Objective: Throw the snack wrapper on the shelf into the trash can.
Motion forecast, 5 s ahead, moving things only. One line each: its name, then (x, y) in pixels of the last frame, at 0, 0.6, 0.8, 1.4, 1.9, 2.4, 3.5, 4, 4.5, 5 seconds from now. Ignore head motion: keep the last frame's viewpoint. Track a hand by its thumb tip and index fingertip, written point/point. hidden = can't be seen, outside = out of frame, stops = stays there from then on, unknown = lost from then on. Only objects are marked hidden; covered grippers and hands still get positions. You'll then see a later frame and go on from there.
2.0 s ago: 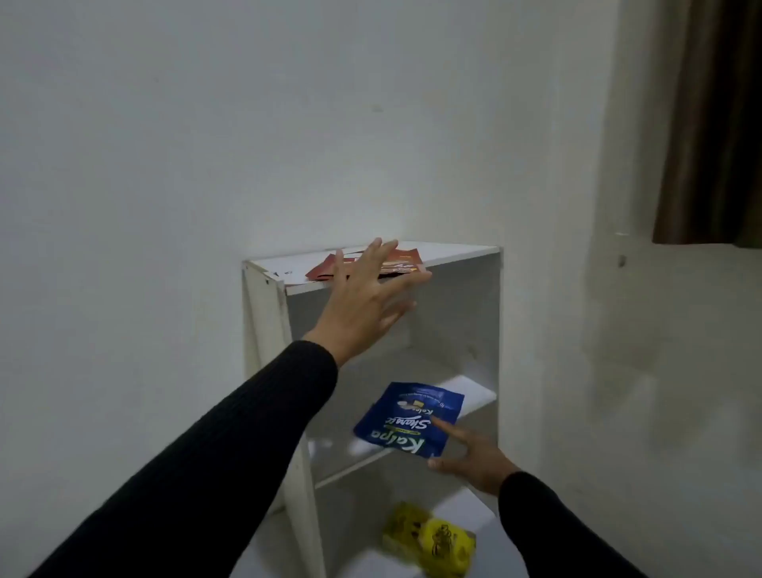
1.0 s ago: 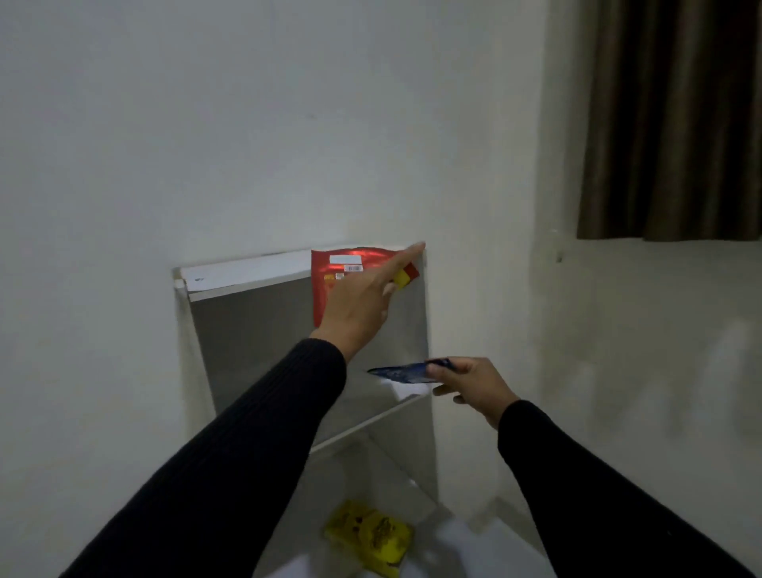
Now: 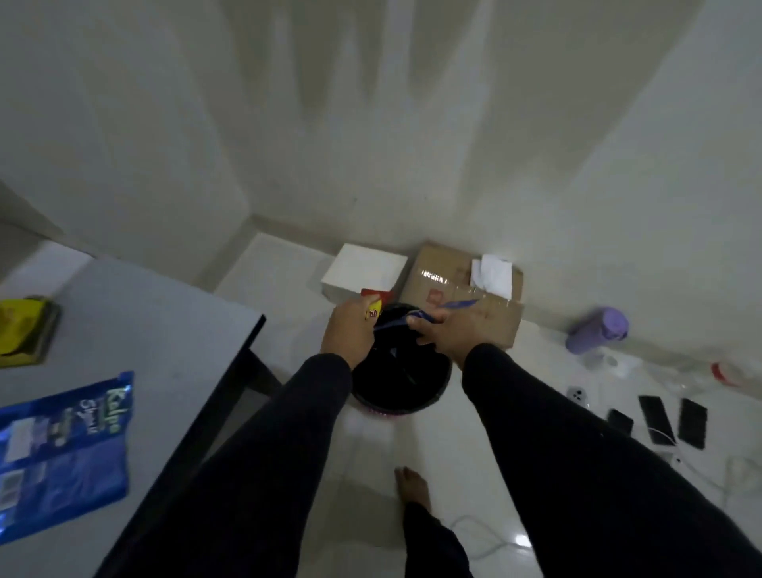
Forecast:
red snack wrapper: (374, 305) (387, 364) (376, 367) (376, 367) (376, 367) (376, 367) (376, 367) hidden hidden hidden
blue Kalpa snack wrapper: (60, 453) (60, 453) (60, 453) (60, 453) (60, 453) (101, 429) (294, 305) (387, 348) stops
yellow snack box: (24, 330) (24, 330) (24, 330) (24, 330) (24, 330) outside (324, 270) (410, 352) (386, 368) (386, 368)
left hand: (370, 318)/(377, 297) (397, 347)/(388, 339) (380, 329)/(374, 334) (72, 261)/(49, 259) outside (10, 469)/outside (265, 310)/(252, 279) (399, 329)/(378, 315) (363, 305)/(352, 309) (102, 259)/(92, 275)
right hand: (408, 320)/(408, 321) (422, 342)/(418, 329) (421, 318)/(429, 320) (154, 226)/(164, 212) outside outside (303, 295)/(322, 281) (406, 321)/(415, 329) (395, 290)/(398, 286) (190, 217)/(217, 217)

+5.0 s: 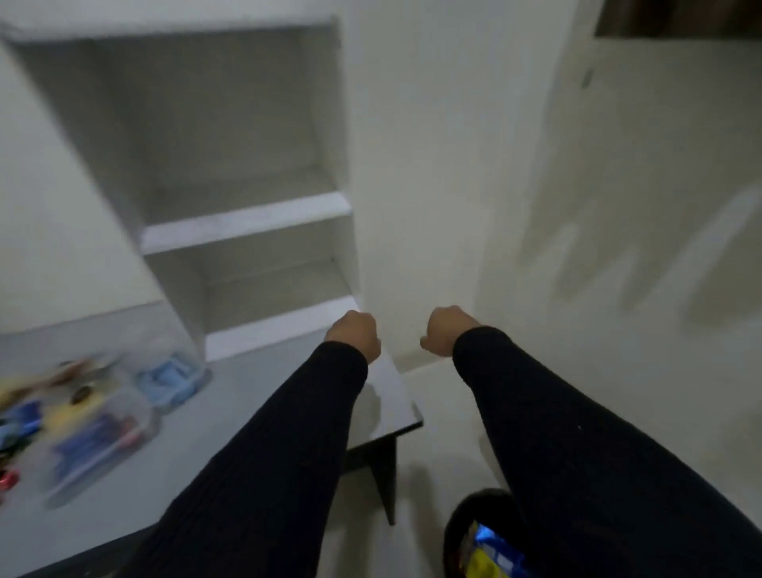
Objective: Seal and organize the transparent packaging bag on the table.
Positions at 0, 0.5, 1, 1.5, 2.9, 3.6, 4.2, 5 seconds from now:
clear zip bag of orange snacks: (69, 372) (69, 372) (69, 372) (61, 371) outside outside outside outside
left hand: (373, 334)/(363, 337) (45, 372)/(35, 370) outside (16, 384)/(23, 382) outside outside outside outside
right hand: (425, 338)/(439, 347) (136, 348)/(159, 350) (44, 365)/(48, 352) (58, 367)/(66, 364) outside outside outside outside

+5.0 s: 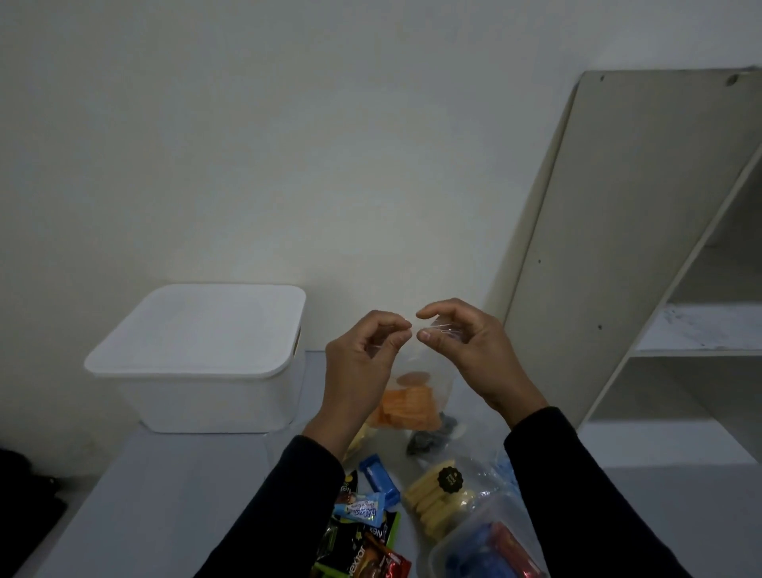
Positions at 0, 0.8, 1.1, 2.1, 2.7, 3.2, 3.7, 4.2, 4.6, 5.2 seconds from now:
clear zip bag of orange snacks: (407, 387) (385, 368) (390, 350) (396, 344) (396, 344) (396, 344) (396, 344) hidden hidden hidden
clear zip bag of loosely packed yellow sticks: (358, 439) (358, 439) (358, 439) (358, 439) (358, 439) (327, 444) (373, 424) (372, 376) (401, 383) (390, 376)
left hand: (407, 330)/(413, 325) (373, 350)/(385, 334) (379, 339)/(388, 325) (388, 334)/(376, 316) (319, 406)/(306, 402) (297, 466)/(286, 452) (333, 413)/(342, 396) (351, 319)/(343, 313) (356, 317)/(360, 320) (355, 305)/(362, 309)
right hand: (417, 332)/(417, 320) (401, 347)/(389, 338) (404, 337)/(395, 330) (424, 338)/(425, 324) (358, 392)/(359, 381) (322, 465)/(307, 430) (354, 405)/(355, 372) (406, 323)/(405, 324) (438, 320)/(434, 324) (428, 319)/(422, 322)

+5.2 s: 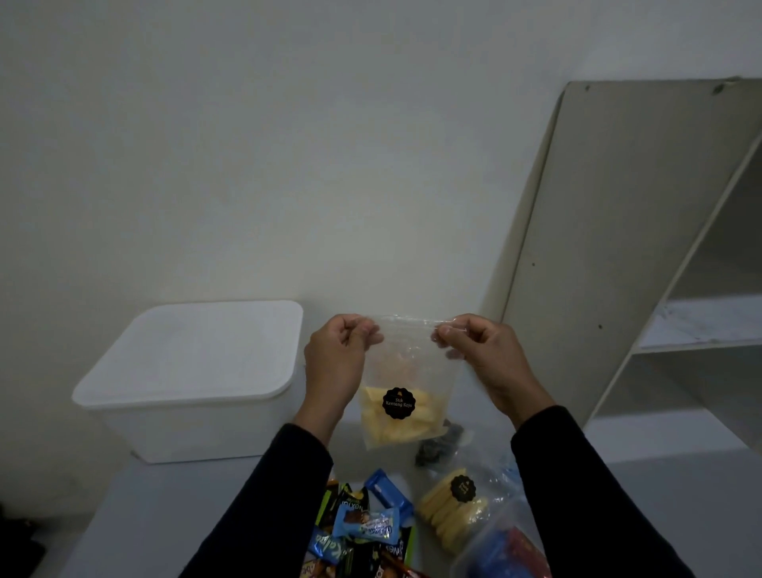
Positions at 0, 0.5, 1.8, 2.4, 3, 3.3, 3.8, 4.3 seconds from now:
clear zip bag of loosely packed yellow sticks: (402, 389) (416, 396) (407, 409) (398, 407) (400, 408) (379, 406) (383, 379) (400, 358)
left hand: (364, 318)/(373, 322) (382, 328)/(387, 331) (404, 343)/(402, 346) (404, 340)/(402, 341) (395, 338)/(400, 334) (381, 337)/(384, 335) (383, 358)/(386, 326) (388, 353)/(393, 339)
right hand: (440, 329)/(435, 333) (435, 332)/(437, 336) (422, 347)/(425, 347) (413, 346)/(412, 349) (412, 335)/(405, 322) (414, 341)/(398, 347) (429, 356)/(414, 346) (420, 336)/(409, 328)

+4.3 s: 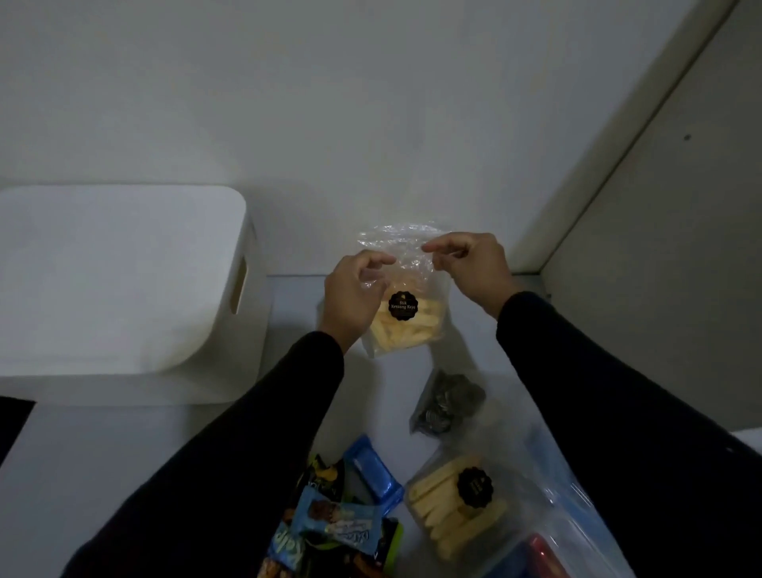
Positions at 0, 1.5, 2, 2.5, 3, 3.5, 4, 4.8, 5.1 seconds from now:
clear zip bag of dark cookies: (450, 404) (513, 404) (482, 391) (437, 421) (379, 428) (408, 461) (390, 538) (334, 571) (398, 525)
left hand: (386, 282)/(395, 261) (541, 403)/(550, 360) (521, 351)/(526, 353) (397, 328)/(407, 337) (311, 354)/(318, 367) (345, 396)/(352, 408) (384, 450)/(383, 455) (316, 417)/(253, 369) (383, 439)/(372, 428)
right hand: (439, 257)/(422, 245) (563, 447)/(586, 420) (568, 403)/(561, 399) (554, 360)/(549, 369) (471, 367)/(467, 388) (454, 394)/(460, 434) (418, 475)/(414, 486) (392, 549)/(431, 457) (444, 496)/(416, 466)

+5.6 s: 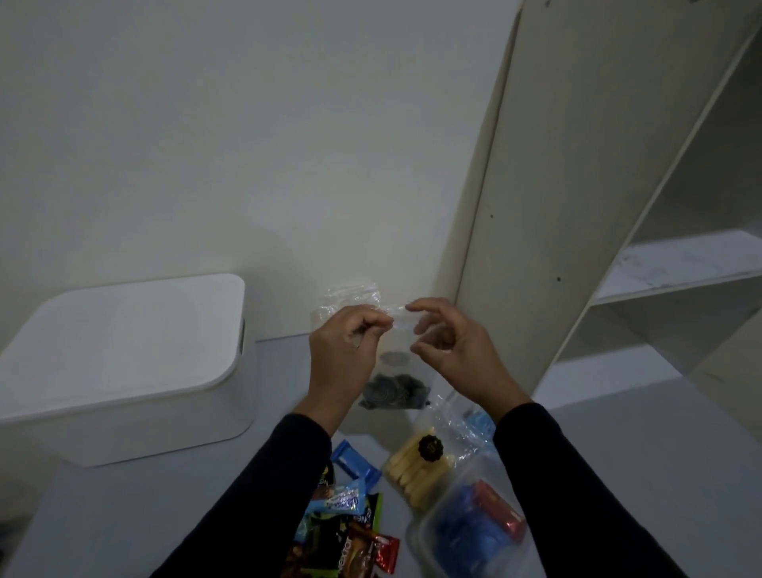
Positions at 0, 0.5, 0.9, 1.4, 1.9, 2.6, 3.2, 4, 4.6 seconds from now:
clear zip bag of dark cookies: (396, 369) (433, 335) (432, 310) (417, 300) stops
clear zip bag of aligned yellow sticks: (425, 460) (425, 460) (425, 460) (425, 460) (425, 460) (425, 460) (407, 438) (376, 393) (360, 414)
left hand: (375, 324)/(385, 320) (406, 301)/(408, 293) (406, 321)/(416, 294) (391, 312)/(401, 289) (402, 311)/(396, 298) (437, 413)/(434, 387) (416, 397)/(422, 388) (333, 343)/(344, 344) (329, 347)/(335, 349)
right hand: (414, 345)/(406, 312) (431, 335)/(421, 319) (431, 306)/(426, 293) (423, 299)/(412, 292) (442, 296)/(440, 292) (474, 421)/(480, 419) (452, 410)/(451, 414) (407, 333)/(406, 340) (375, 346)/(376, 353)

